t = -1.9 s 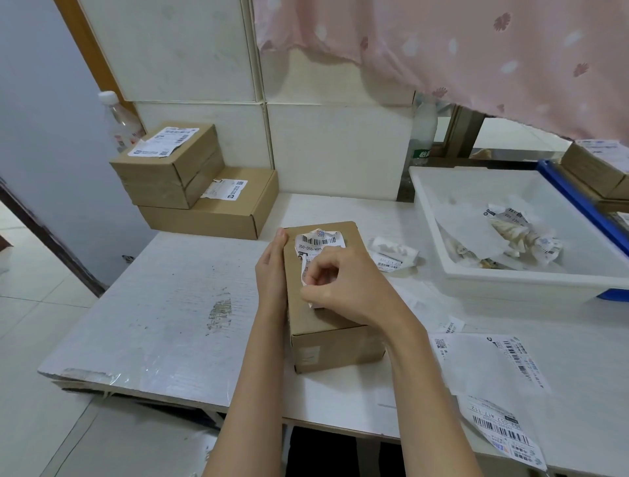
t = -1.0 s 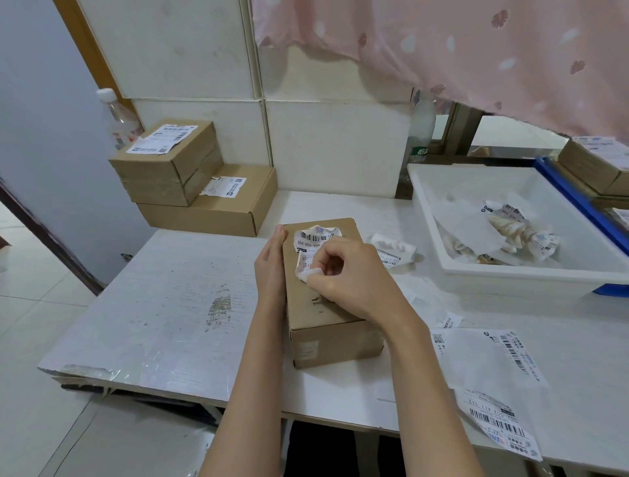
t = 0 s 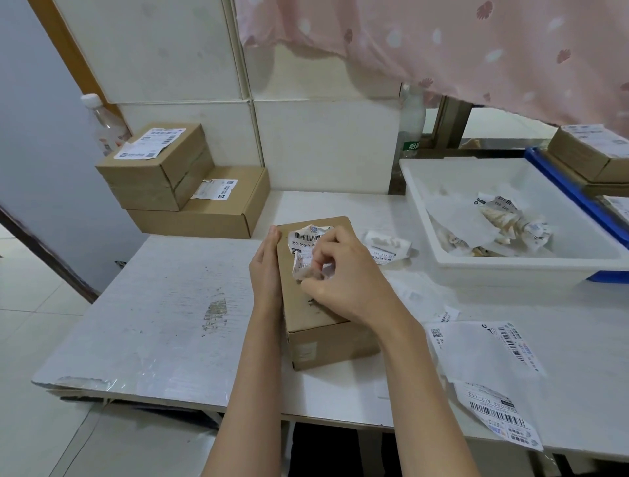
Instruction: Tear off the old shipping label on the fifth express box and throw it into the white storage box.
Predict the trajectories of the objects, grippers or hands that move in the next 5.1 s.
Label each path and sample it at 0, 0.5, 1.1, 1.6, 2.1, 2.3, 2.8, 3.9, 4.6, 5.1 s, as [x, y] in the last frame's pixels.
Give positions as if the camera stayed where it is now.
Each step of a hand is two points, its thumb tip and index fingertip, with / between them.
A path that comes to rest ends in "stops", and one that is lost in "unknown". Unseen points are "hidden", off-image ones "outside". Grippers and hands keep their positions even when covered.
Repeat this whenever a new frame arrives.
wrinkled old shipping label: [308, 252] [310, 252] [313, 252] [313, 256] [315, 262] [313, 262] [316, 260] stops
right hand: [307, 276]/[316, 279] [306, 285]/[311, 268] [314, 262]/[326, 263] [331, 261]/[323, 255] [339, 254]/[333, 243] [344, 252]/[327, 243] [334, 253]/[337, 233] [316, 258]/[331, 248] [321, 248]/[332, 252] [326, 250]/[331, 259]

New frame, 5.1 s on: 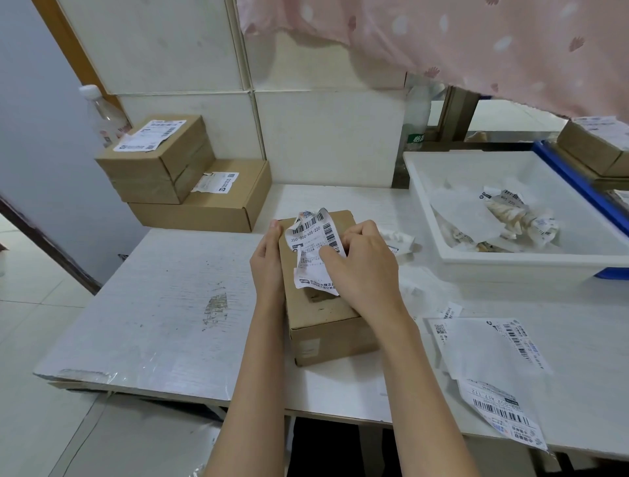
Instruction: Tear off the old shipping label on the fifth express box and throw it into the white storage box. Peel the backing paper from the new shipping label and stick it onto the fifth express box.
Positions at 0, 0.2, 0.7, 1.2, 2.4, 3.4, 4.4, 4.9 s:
tall brown cardboard box: [331, 290] [332, 291] [270, 274] stops
wrinkled old shipping label: [316, 251] [327, 245] [320, 239] [483, 199] [460, 219] [466, 223] stops
smooth new shipping label: [432, 299] [432, 299] [432, 299] [432, 299] [432, 299] [432, 299] [432, 299] [375, 284]
left hand: [282, 225]/[291, 225] [282, 225]/[282, 222] [286, 223]/[285, 225] [426, 196]/[439, 207] [441, 243]/[447, 254] [357, 242]/[356, 246] [352, 244]/[337, 232] [362, 256]/[366, 253]
right hand: [327, 245]/[333, 253] [336, 236]/[342, 253] [340, 237]/[337, 238] [480, 220]/[483, 223] [483, 220]/[506, 199] [388, 247]/[375, 234] [393, 266]/[389, 233] [364, 259]/[389, 242]

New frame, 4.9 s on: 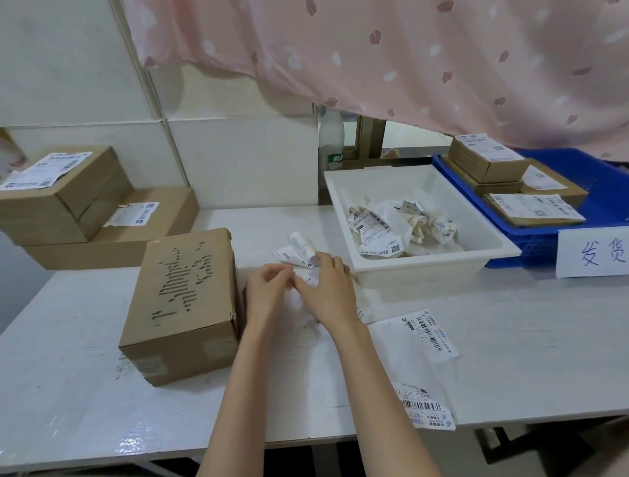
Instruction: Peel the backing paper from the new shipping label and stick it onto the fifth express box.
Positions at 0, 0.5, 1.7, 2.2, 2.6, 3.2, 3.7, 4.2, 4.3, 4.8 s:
smooth new shipping label: [298, 300] [297, 298] [302, 288] [299, 277] [296, 264] [301, 261] [304, 255] [295, 254] [287, 250] [288, 253]
left hand: [288, 274]/[292, 271] [282, 288]/[290, 273] [270, 292]/[273, 270] [274, 274]/[268, 246] [266, 277]/[264, 244] [265, 273]/[268, 254] [267, 284]/[273, 265] [269, 256]/[274, 256] [263, 252]/[268, 253] [276, 252]/[280, 255]
right hand: [289, 276]/[313, 257] [299, 288]/[310, 251] [312, 303]/[319, 262] [327, 274]/[312, 250] [330, 259]/[318, 240] [327, 262]/[322, 238] [314, 264]/[322, 239] [304, 260]/[318, 228] [293, 269]/[314, 226] [283, 257]/[285, 251]

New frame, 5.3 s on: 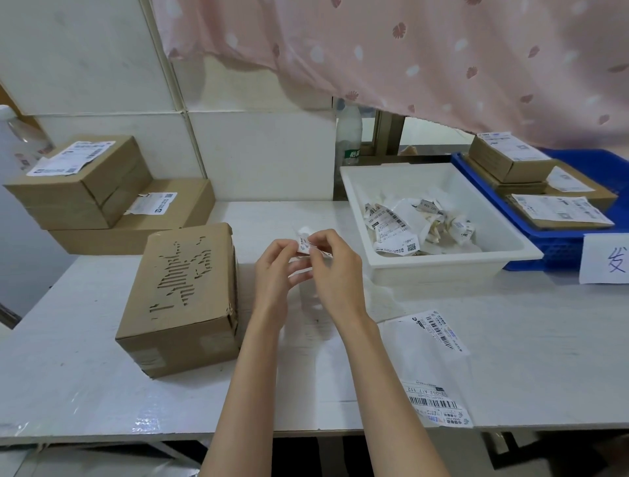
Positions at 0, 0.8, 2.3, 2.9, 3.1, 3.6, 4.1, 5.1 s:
smooth new shipping label: [305, 247] [304, 256] [338, 225] [353, 223] [357, 220] [354, 225] [327, 234] [234, 238]
glossy translucent backing paper: hidden hidden [296, 250] [315, 263] stops
left hand: [298, 246]/[305, 249] [300, 244]/[311, 248] [295, 258]/[283, 241] [295, 278]/[285, 222] [294, 263]/[293, 215] [337, 244]/[338, 242] [302, 232]/[307, 236] [209, 227]/[210, 228]
right hand: [316, 249]/[308, 242] [309, 241]/[309, 251] [376, 223]/[361, 224] [397, 219]/[385, 221] [398, 217]/[386, 220] [369, 217]/[364, 218] [359, 223]/[358, 223] [262, 235]/[264, 249]

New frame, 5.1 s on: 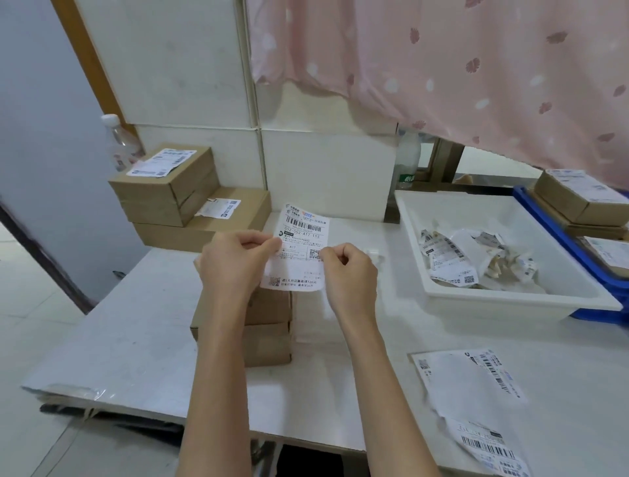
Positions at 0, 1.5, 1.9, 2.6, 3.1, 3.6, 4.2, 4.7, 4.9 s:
tall brown cardboard box: [248, 313] [248, 313] [248, 313] [248, 313] [248, 313] [248, 313] [280, 296] stops
smooth new shipping label: [298, 249] [291, 261] [292, 264] [290, 264] [290, 269] [293, 272] [293, 275] stops
left hand: [278, 236]/[279, 238] [266, 256]/[273, 260] [268, 257]/[238, 238] [268, 255]/[254, 250] [266, 263]/[256, 254] [271, 264]/[250, 248] [274, 252]/[265, 241] [270, 247]/[267, 247] [270, 245]/[267, 245]
right hand: [324, 249]/[325, 263] [314, 253]/[316, 268] [312, 252]/[316, 268] [313, 255]/[316, 270] [314, 259]/[316, 269] [308, 264]/[330, 251] [300, 249]/[312, 239] [305, 232]/[317, 243] [304, 247]/[316, 243]

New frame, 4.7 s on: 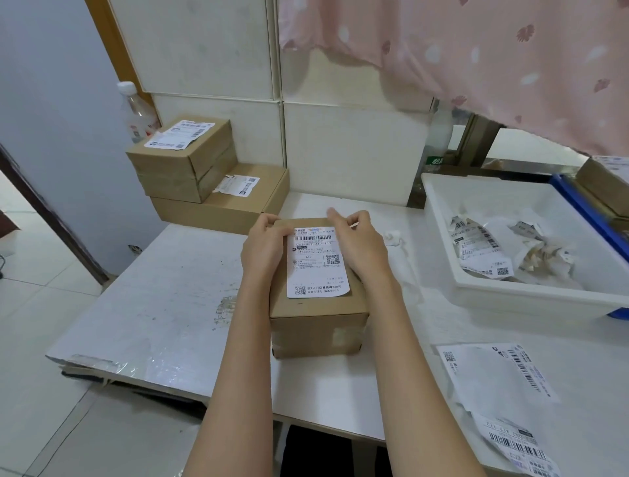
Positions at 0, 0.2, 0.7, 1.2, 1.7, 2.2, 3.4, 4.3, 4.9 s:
tall brown cardboard box: [317, 287] [316, 288] [316, 289] [316, 294] [318, 298] [319, 299] [566, 302] outside outside
smooth new shipping label: [316, 262] [315, 262] [316, 263] [317, 265] [317, 269] [318, 268] [557, 246] outside outside
left hand: [294, 228]/[291, 228] [294, 226]/[290, 226] [306, 256]/[296, 226] [320, 278]/[278, 248] [310, 295]/[294, 258] [305, 297]/[292, 253] [551, 257]/[486, 247] outside outside
right hand: [331, 213]/[342, 226] [329, 230]/[341, 226] [321, 240]/[340, 220] [321, 273]/[351, 255] [332, 298]/[346, 256] [343, 300]/[348, 255] [606, 258]/[611, 254] outside outside

